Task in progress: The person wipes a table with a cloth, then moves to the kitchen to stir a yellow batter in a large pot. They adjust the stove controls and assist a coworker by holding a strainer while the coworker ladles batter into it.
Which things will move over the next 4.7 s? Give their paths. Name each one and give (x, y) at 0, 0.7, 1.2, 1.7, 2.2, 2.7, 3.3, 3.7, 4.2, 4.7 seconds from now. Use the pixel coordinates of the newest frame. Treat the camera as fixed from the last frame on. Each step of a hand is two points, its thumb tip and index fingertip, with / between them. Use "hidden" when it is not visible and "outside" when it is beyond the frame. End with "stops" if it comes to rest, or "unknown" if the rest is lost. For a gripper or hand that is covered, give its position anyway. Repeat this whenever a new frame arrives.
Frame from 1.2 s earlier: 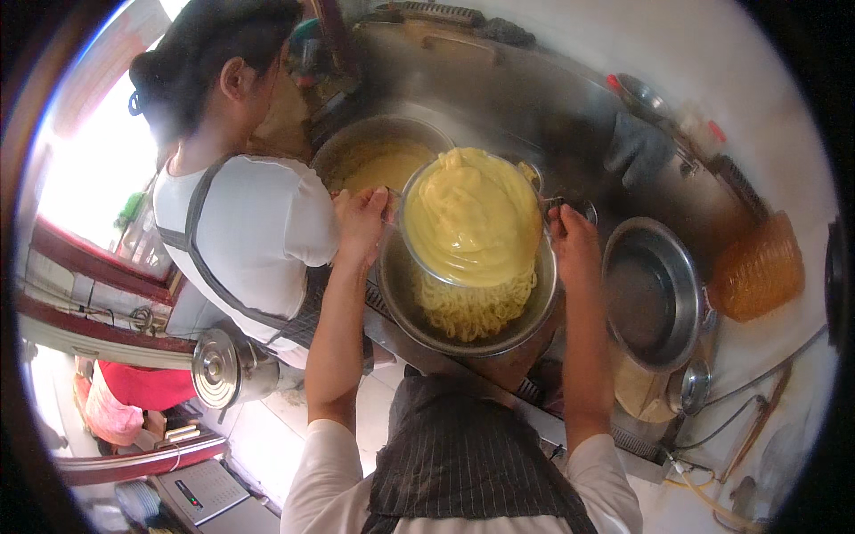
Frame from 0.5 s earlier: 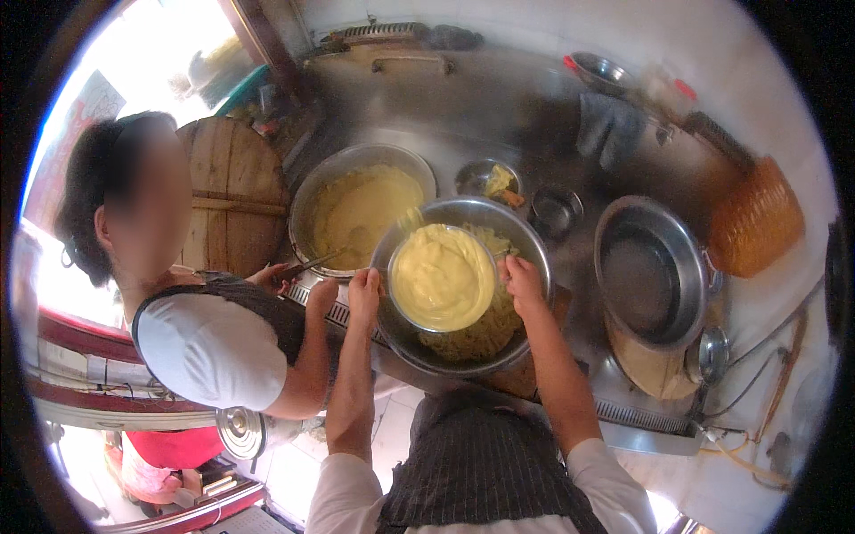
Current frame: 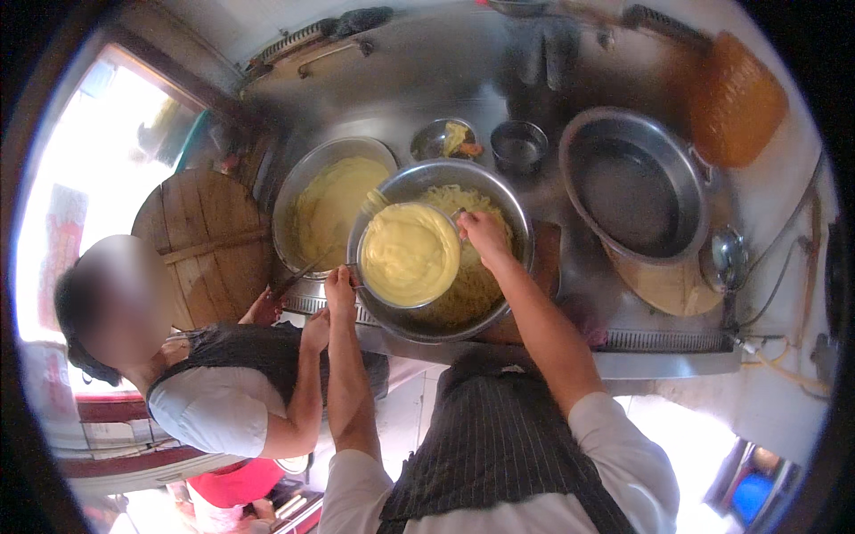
left hand: (343, 264)/(352, 273) (336, 278)/(343, 284) (307, 252)/(318, 259) (341, 262)/(348, 271) (339, 268)/(345, 278) (336, 268)/(346, 278) (327, 272)/(334, 279) (306, 251)/(315, 261) (337, 261)/(344, 271) (336, 260)/(343, 267)
right hand: (464, 216)/(461, 228) (457, 219)/(457, 234) (468, 196)/(461, 212) (472, 232)/(465, 245) (468, 235)/(458, 247) (465, 232)/(457, 245) (473, 229)/(463, 241) (470, 214)/(456, 228) (466, 233)/(455, 243) (466, 221)/(458, 233)

